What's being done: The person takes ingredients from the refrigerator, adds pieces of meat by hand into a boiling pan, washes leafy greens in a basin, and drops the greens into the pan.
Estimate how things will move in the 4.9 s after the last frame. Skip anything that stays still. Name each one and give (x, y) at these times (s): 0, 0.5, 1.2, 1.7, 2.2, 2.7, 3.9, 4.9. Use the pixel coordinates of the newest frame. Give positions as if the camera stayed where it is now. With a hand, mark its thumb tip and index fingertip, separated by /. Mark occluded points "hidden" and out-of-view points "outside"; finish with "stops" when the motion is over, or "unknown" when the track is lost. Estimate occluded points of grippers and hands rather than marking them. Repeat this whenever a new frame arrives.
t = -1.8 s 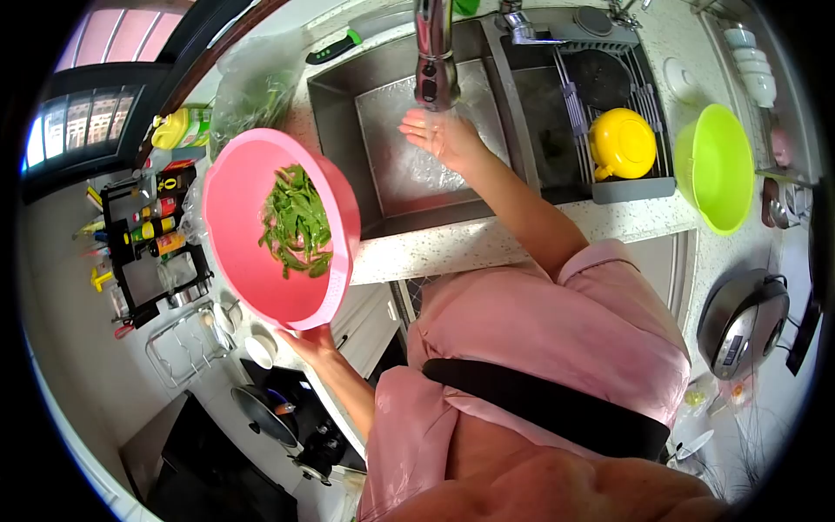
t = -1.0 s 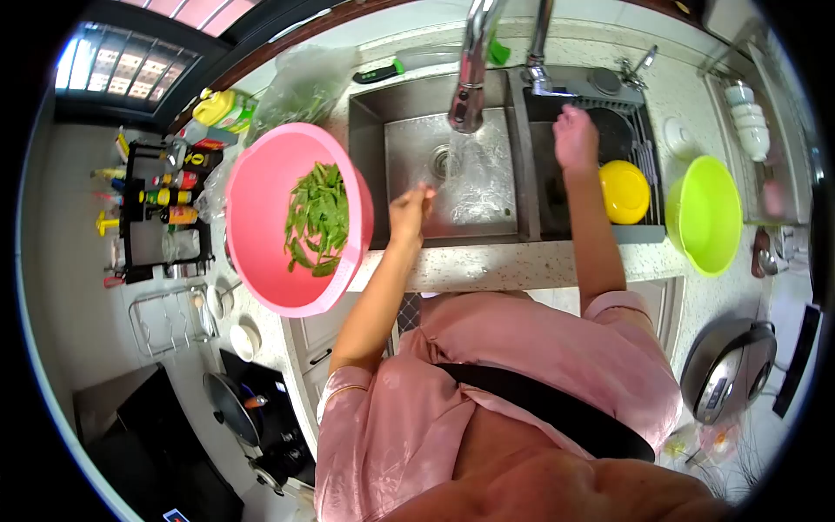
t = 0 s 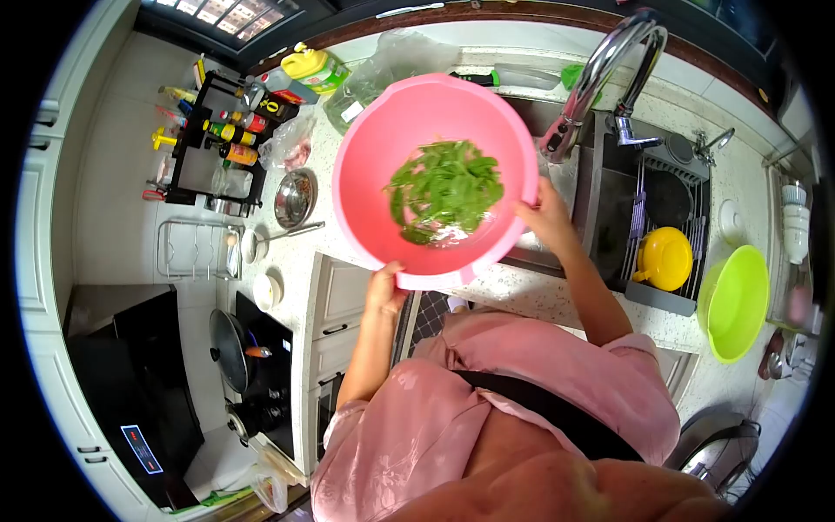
pink basin with leafy greens: (436, 183) (508, 187) stops
clear plastic bag of greens: (385, 72) (385, 72) (385, 72) (334, 112) (333, 152) (384, 193) (362, 188) (382, 187)
left hand: (402, 265)/(402, 250) (474, 236)/(476, 226) (424, 239)/(441, 245) (308, 172)/(301, 161) (268, 128)/(278, 123) (339, 172)/(329, 133) (328, 154)/(325, 148) (347, 169)/(341, 167)
right hand: (517, 204)/(526, 190) (576, 206)/(585, 196) (420, 104)/(435, 70) (297, 79)/(298, 72) (312, 86)/(317, 42) (266, 174)/(265, 170) (228, 101)/(225, 97) (339, 139)/(342, 147)

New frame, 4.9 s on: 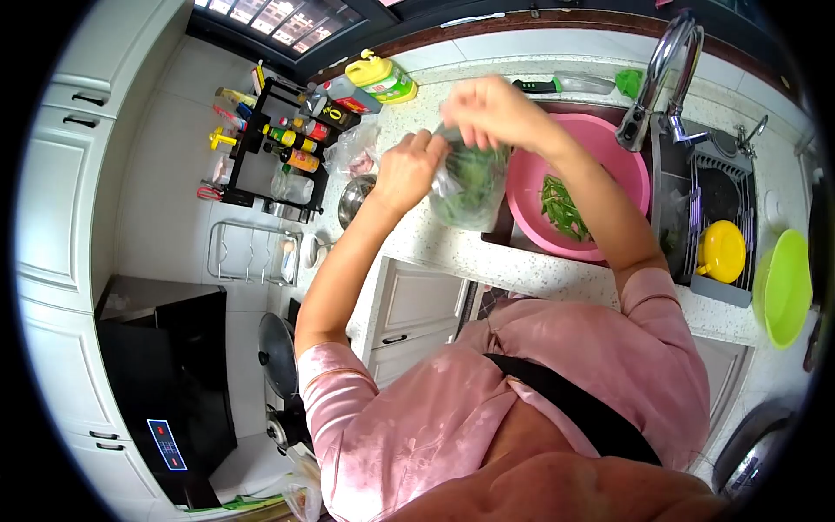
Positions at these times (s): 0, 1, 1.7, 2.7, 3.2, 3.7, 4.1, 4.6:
clear plastic bag of greens: (467, 180) (421, 213) (427, 207) (425, 204) (419, 221) (429, 166) (429, 117) (432, 125)
left hand: (443, 153)/(437, 151) (371, 173)/(379, 172) (380, 177)/(383, 181) (379, 185)/(382, 182) (430, 228)/(411, 241) (420, 183)/(427, 176) (432, 129)/(438, 138) (421, 260)/(431, 257)
right hand: (447, 115)/(447, 125) (376, 182)/(372, 175) (391, 170)/(396, 166) (410, 172)/(412, 161) (469, 247)/(464, 208) (505, 231)/(506, 219) (533, 232)/(532, 226) (484, 233)/(481, 233)

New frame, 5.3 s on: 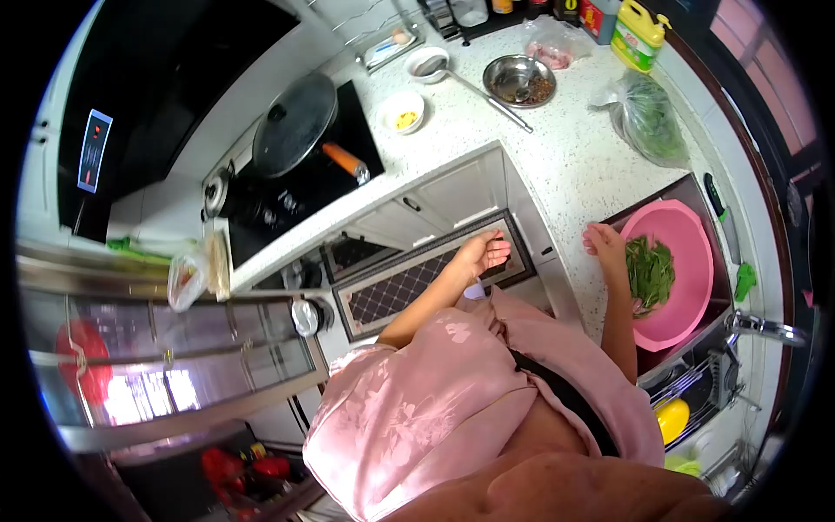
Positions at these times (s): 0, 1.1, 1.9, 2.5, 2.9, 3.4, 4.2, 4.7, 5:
clear plastic bag of greens: (648, 119) (509, 152) (414, 287) (385, 326) (386, 328) (387, 342) (363, 468) (315, 469) (311, 477)
left hand: (494, 230)/(501, 235) (450, 262)/(429, 246) (388, 304)/(386, 303) (374, 325)/(372, 333) (373, 333)/(372, 342) (371, 361)/(374, 362) (344, 466)/(342, 467) (302, 473)/(298, 474) (296, 482)/(294, 483)
right hand: (591, 229)/(587, 225) (539, 138)/(533, 131) (444, 172)/(446, 161) (548, 24)/(565, 16) (564, 6)/(572, 10) (398, 121)/(387, 117) (341, 454)/(324, 460) (301, 469)/(299, 469) (296, 474)/(295, 473)

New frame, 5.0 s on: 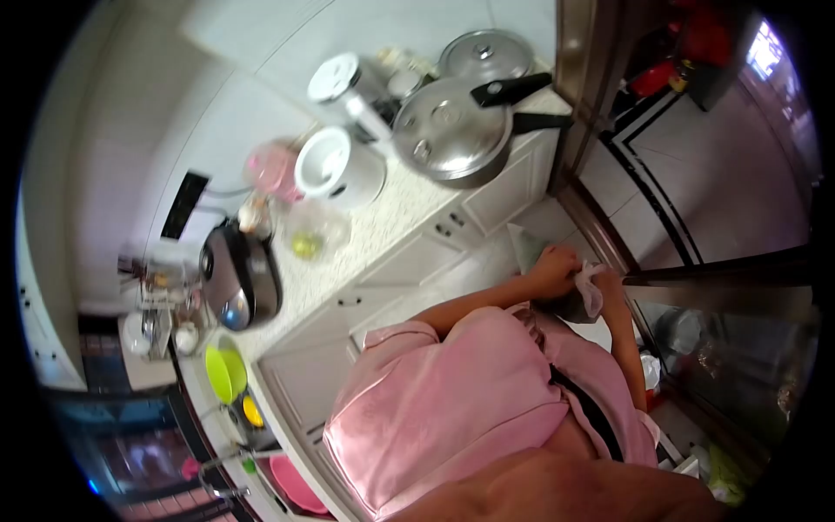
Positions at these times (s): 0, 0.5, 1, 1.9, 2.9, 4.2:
clear plastic bag of greens: (558, 281) (636, 198) (699, 167) (740, 215) (789, 111) hidden
left hand: (576, 277)/(579, 270) (632, 195)/(635, 177) (668, 128)/(662, 126) (752, 91)/(750, 93) unknown
right hand: (584, 280)/(589, 275) (646, 192)/(648, 192) (702, 184)/(706, 188) (742, 213)/(738, 217) (791, 117)/(792, 120) unknown

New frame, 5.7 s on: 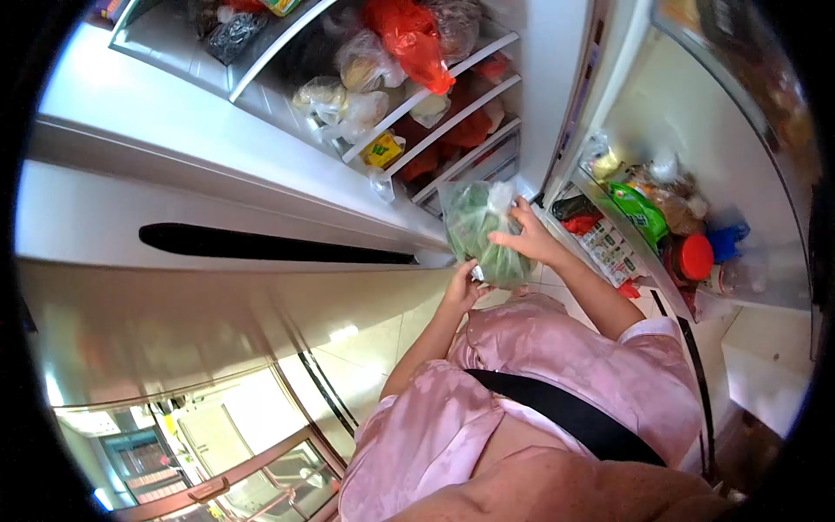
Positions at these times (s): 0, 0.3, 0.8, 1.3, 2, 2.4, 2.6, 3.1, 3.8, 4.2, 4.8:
clear plastic bag of greens: (485, 232) (486, 211) (460, 163) (446, 166) (445, 165) (437, 163) (451, 164) (446, 144) stops
left hand: (473, 261)/(480, 257) (459, 239)/(456, 235) (421, 282)/(428, 281) (456, 244)/(460, 245) (454, 254)/(458, 256) (451, 263)/(456, 265) (452, 272)/(456, 276) (454, 263)/(458, 265) (459, 275)/(463, 275) (486, 312)/(488, 310) (560, 348)/(560, 341)
right hand: (493, 237)/(498, 218) (507, 201)/(507, 182) (482, 154)/(475, 149) (476, 128)/(462, 128) (466, 128)/(472, 123) (439, 135)/(442, 122) (443, 137)/(445, 123) (445, 166)/(455, 160) (520, 248)/(525, 254) (566, 317)/(566, 325) (713, 276)/(708, 270)

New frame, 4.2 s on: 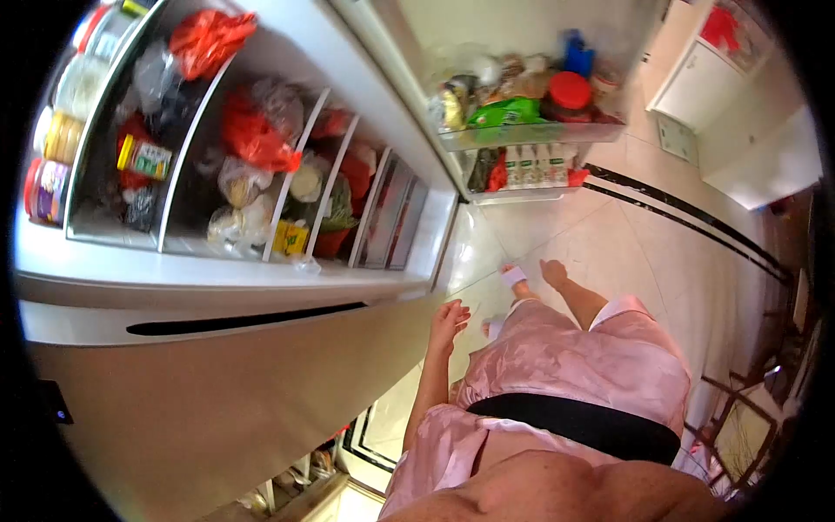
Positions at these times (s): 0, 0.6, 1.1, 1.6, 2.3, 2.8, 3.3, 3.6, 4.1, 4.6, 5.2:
refrigerator door: (528, 72) (528, 72) (530, 46) (581, 64) (620, 237) hidden hidden hidden hidden hidden hidden
left hand: (456, 304)/(459, 302) (540, 281)/(539, 279) (571, 310)/(570, 307) (585, 388)/(583, 381) (588, 490)/(587, 480) outside outside outside outside outside outside
right hand: (537, 261)/(545, 268) (619, 121)/(611, 122) (625, 89)/(606, 89) (651, 135)/(634, 135) (575, 359)/(593, 316) outside outside outside outside outside outside

